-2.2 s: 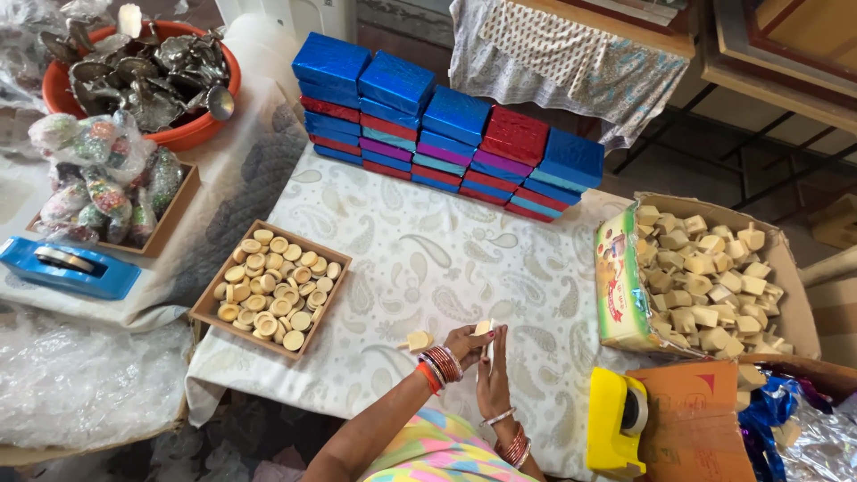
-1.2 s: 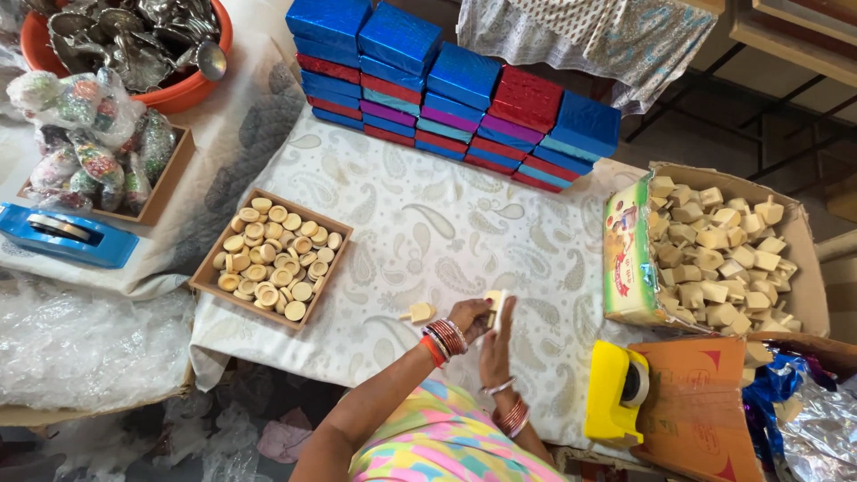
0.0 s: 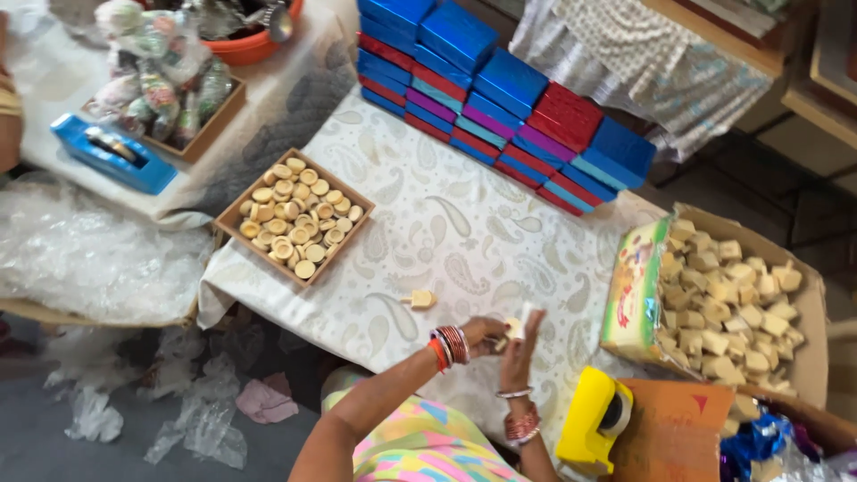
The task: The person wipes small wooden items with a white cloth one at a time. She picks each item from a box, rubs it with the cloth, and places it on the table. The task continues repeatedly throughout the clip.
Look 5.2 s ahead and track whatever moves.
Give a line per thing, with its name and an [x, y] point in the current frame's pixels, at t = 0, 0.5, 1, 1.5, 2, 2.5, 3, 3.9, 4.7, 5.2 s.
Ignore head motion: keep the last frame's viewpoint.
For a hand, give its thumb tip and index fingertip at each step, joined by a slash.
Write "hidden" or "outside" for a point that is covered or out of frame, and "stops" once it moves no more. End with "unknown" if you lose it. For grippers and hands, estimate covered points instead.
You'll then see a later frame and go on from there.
white cloth: [524, 319] [529, 315] [524, 322] [516, 319] [508, 315] [502, 322] [505, 319] [523, 316] [495, 314] [496, 315]
wooden spinning top: [513, 331] [512, 330] [512, 336] [501, 337] [495, 332] [486, 342] [487, 338] [510, 332] [487, 305] [489, 306]
left hand: [506, 329]/[510, 329] [510, 322]/[514, 321] [510, 332]/[510, 327] [497, 336]/[502, 330] [493, 332]/[499, 328] [482, 342]/[487, 339] [483, 338]/[489, 334] [506, 340]/[509, 326] [481, 312]/[482, 303] [485, 310]/[492, 309]
right hand: [513, 336]/[534, 309] [523, 328]/[542, 307] [522, 335]/[541, 315] [509, 333]/[529, 312] [503, 327]/[523, 305] [497, 334]/[515, 312] [497, 335]/[513, 311] [547, 335]/[527, 318] [495, 332]/[508, 304] [497, 328]/[509, 302]

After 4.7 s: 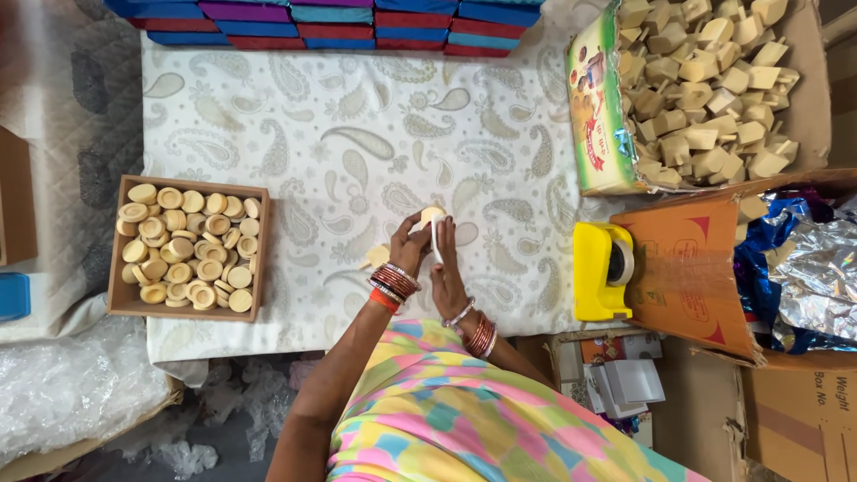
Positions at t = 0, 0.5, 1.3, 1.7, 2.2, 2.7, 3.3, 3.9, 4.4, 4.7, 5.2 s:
white cloth: [437, 238] [438, 239] [459, 219] [460, 221] [453, 241] [447, 243] [456, 235] [465, 224] [465, 230] [454, 239] [474, 235]
wooden spinning top: [431, 217] [433, 221] [452, 243] [450, 243] [445, 244] [437, 240] [445, 233] [452, 240] [456, 247] [444, 237] [463, 259]
left hand: [427, 229]/[426, 215] [429, 228]/[437, 220] [451, 248]/[459, 244] [447, 245]/[448, 235] [450, 251]/[457, 238] [441, 251]/[432, 221] [442, 245]/[441, 233] [450, 249]/[445, 239] [451, 256]/[449, 244] [440, 239]/[446, 239] [465, 263]/[460, 251]
right hand: [442, 260]/[446, 217] [442, 257]/[447, 215] [476, 222]/[464, 196] [473, 234]/[471, 199] [454, 245]/[453, 220] [445, 256]/[451, 225] [451, 241]/[453, 213] [474, 230]/[474, 204] [479, 222]/[469, 203] [467, 245]/[464, 220] [508, 217]/[475, 209]

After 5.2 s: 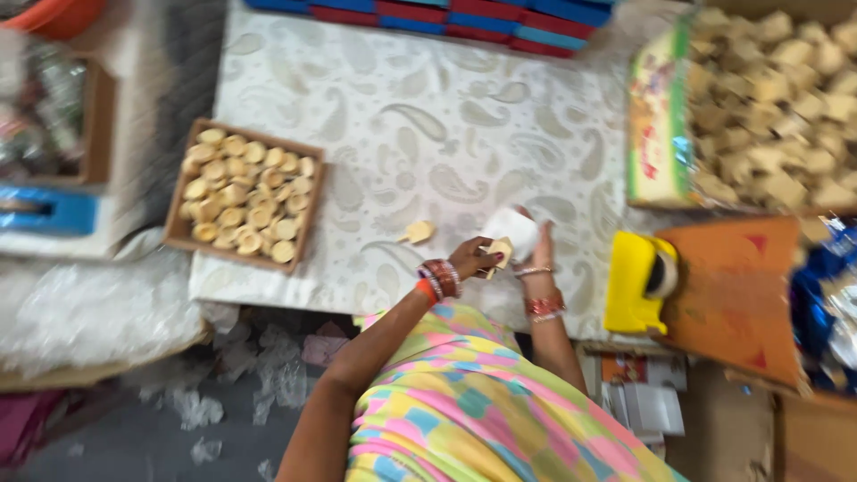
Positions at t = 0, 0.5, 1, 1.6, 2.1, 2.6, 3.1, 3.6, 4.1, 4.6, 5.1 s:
white cloth: [513, 232] [535, 261] [535, 264] [532, 266] [527, 266] [530, 263] [530, 266] [526, 266] [522, 268] [515, 272] [483, 223]
wooden spinning top: [499, 252] [479, 226] [484, 222] [524, 230] stops
round wooden disc: hidden hidden hidden hidden hidden hidden hidden hidden [360, 224] [448, 215] [465, 226]
round wooden disc: hidden hidden hidden hidden hidden hidden hidden hidden [349, 223] [394, 222] [441, 221]
left hand: [501, 256]/[496, 245] [436, 220]/[421, 195] [499, 230]/[465, 192] [371, 208]/[370, 190] [201, 248]/[188, 238] [227, 224]/[205, 216] [247, 228]/[234, 221] [256, 237]/[241, 227] [364, 223]/[355, 214] [455, 218]/[445, 212] [471, 225]/[470, 224]
right hand: [550, 218]/[517, 206] [571, 260]/[547, 250] [574, 257]/[547, 244] [568, 256]/[543, 243] [566, 256]/[538, 245] [567, 252]/[540, 240] [567, 255]/[540, 243] [565, 255]/[540, 243] [561, 258]/[535, 246] [531, 267]/[527, 264] [471, 240]/[489, 208]

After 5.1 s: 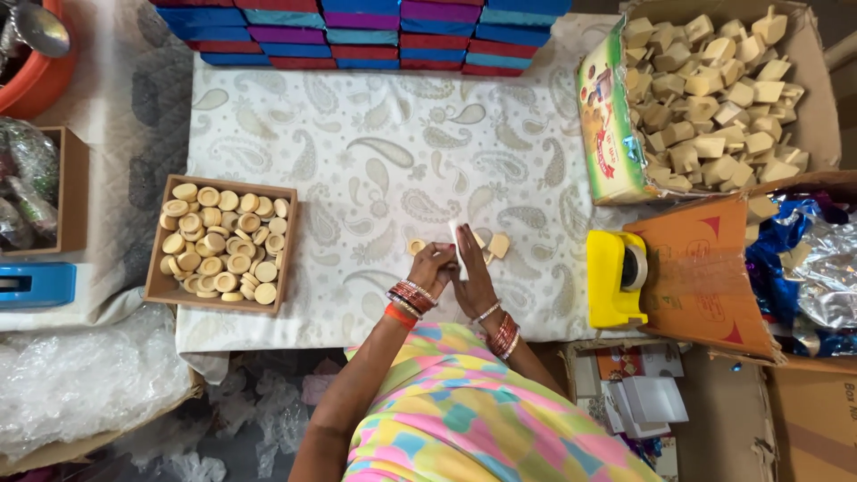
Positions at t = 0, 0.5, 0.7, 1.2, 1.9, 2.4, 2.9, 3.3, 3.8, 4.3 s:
white cloth: [457, 245] [479, 274] [486, 266] [487, 283] [472, 258] [456, 245] [475, 222] [472, 223] [468, 234] [466, 238]
round wooden disc: [442, 250] [462, 259] [469, 259] [470, 257] [463, 250] hidden hidden hidden hidden hidden
left hand: [449, 248]/[448, 247] [460, 242]/[464, 255] [470, 247]/[471, 259] [469, 269]/[477, 246] [460, 242]/[471, 253] [463, 257]/[466, 239] [474, 261]/[480, 240] [471, 257]/[476, 241] [461, 253]/[466, 239] [463, 253]/[460, 242]
right hand: [448, 263]/[459, 230] [488, 283]/[475, 255] [485, 288]/[471, 265] [491, 264]/[480, 257] [487, 288]/[464, 255] [464, 267]/[459, 240] [486, 231]/[471, 228] [478, 240]/[473, 215] [462, 256]/[464, 220] [456, 262]/[463, 225]

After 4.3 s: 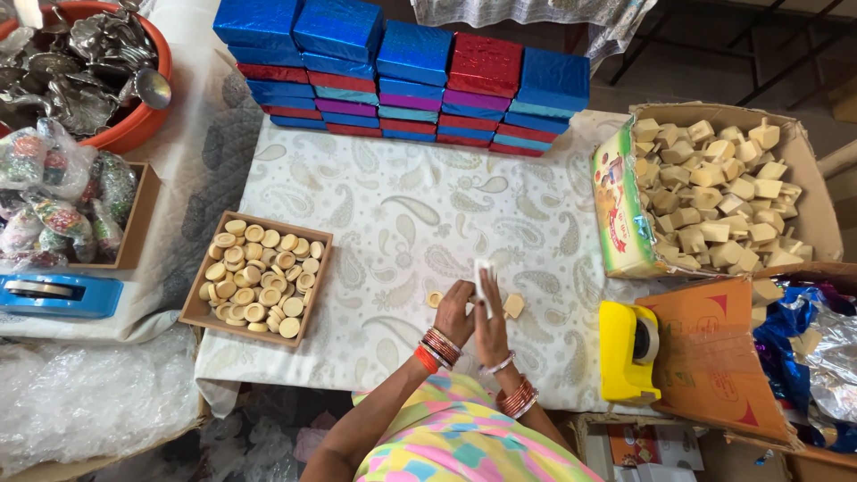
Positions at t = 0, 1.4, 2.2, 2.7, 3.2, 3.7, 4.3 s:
right hand: [471, 305]/[480, 271] [482, 298]/[485, 272] [499, 281]/[483, 280] [493, 284]/[483, 281] [495, 285]/[478, 290] [506, 292]/[487, 289] [489, 298]/[485, 285]

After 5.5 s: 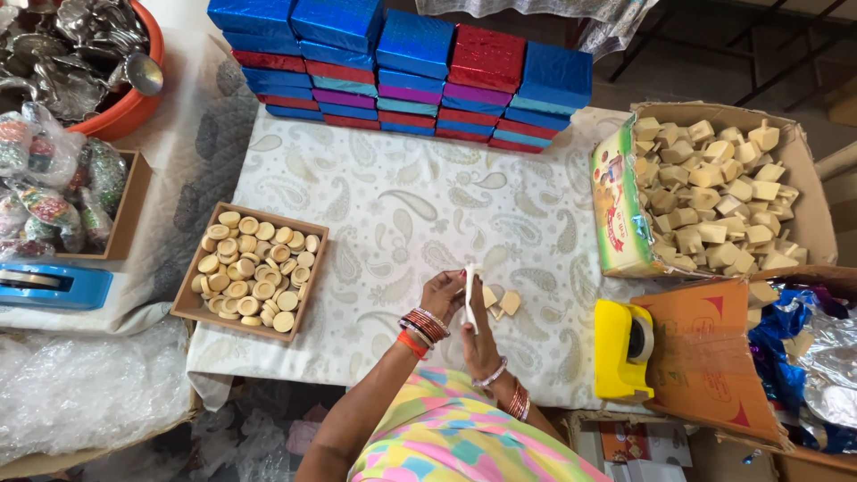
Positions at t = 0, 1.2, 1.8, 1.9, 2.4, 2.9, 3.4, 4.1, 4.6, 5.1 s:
white cloth: [470, 292] [483, 266] [482, 268] [473, 282] [471, 290] [468, 282] [480, 280] [481, 276] [487, 273] [485, 282]
left hand: [463, 276]/[466, 275] [479, 289]/[482, 288] [474, 280]/[478, 281] [466, 273]/[468, 273] [464, 275]/[467, 276] [461, 272]/[464, 274] [472, 274]/[476, 277] [473, 283]/[476, 282] [484, 290]/[487, 273] [481, 280]/[482, 272]
right hand: [466, 323]/[477, 281] [492, 293]/[478, 292] [487, 301]/[476, 295] [477, 311]/[478, 287] [475, 312]/[472, 295] [484, 300]/[471, 296] [482, 303]/[482, 291] [489, 299]/[475, 290] [506, 293]/[486, 281] [486, 313]/[490, 291]

